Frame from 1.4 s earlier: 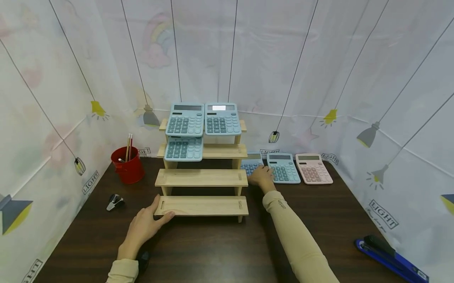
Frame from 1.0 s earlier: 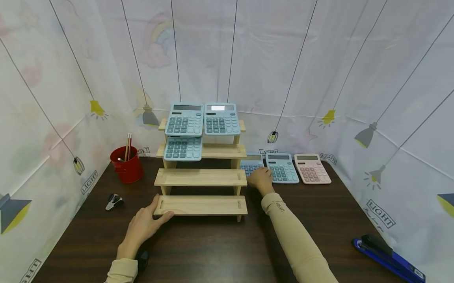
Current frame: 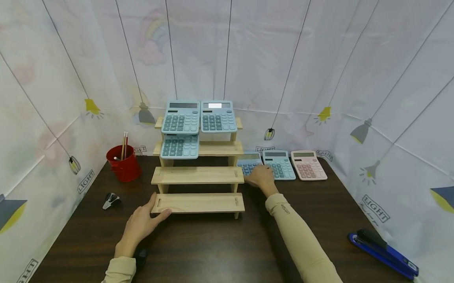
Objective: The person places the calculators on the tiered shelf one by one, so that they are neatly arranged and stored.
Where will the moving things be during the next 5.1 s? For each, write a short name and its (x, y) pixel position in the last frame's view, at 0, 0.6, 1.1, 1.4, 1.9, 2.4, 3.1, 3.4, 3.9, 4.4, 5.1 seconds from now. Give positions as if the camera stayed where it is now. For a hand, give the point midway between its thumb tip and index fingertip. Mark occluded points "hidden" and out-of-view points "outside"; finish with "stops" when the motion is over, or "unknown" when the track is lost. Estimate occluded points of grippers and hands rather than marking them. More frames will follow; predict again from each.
periwinkle blue calculator: (249, 164) (260, 163) (264, 160) (266, 157) (260, 155) (248, 156) (233, 154) (228, 152) (222, 150) (219, 146) (217, 146)
right hand: (258, 171) (270, 170) (274, 169) (276, 166) (271, 164) (260, 165) (245, 163) (241, 163) (234, 158) (228, 153) (226, 151)

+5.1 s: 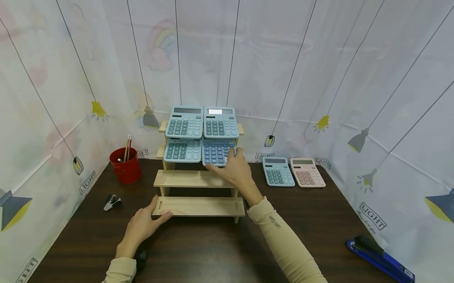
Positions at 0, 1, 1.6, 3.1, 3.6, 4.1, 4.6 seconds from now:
light teal calculator: (278, 171) (278, 171) (278, 171) (275, 171) (274, 175) (274, 177) (270, 178)
right hand: (228, 155) (238, 153) (283, 166) (282, 177) (282, 180) stops

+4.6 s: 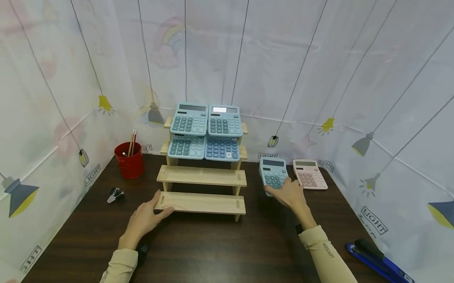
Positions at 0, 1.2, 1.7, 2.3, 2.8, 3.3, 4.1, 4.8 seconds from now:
light teal calculator: (275, 176) (255, 183) (248, 183) (235, 184) (225, 179) (222, 177) (200, 175) (187, 173)
right hand: (283, 182) (266, 192) (258, 194) (248, 193) (236, 186) (230, 183) (210, 183) (198, 179)

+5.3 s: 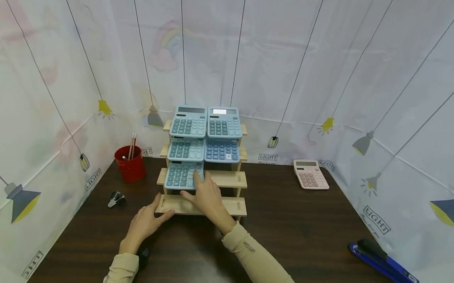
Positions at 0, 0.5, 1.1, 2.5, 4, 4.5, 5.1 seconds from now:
pink calculator: (311, 175) (311, 175) (311, 175) (310, 174) (309, 182) (305, 185) (293, 187)
right hand: (198, 180) (223, 184) (274, 178) (315, 179) (315, 186) (312, 189) (300, 193)

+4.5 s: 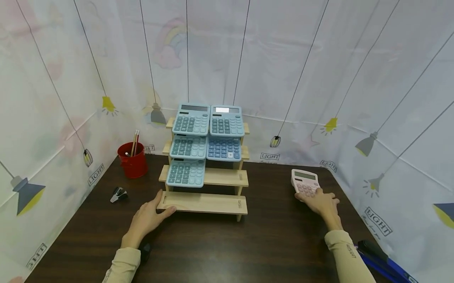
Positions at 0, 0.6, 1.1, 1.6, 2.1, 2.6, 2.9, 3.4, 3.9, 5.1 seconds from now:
pink calculator: (306, 186) (295, 187) (279, 191) (264, 188) (250, 187) (239, 185) (234, 185) (228, 180) (225, 176) (224, 173)
right hand: (314, 190) (301, 194) (287, 197) (272, 196) (259, 198) (248, 196) (243, 194) (236, 188) (231, 179) (228, 176)

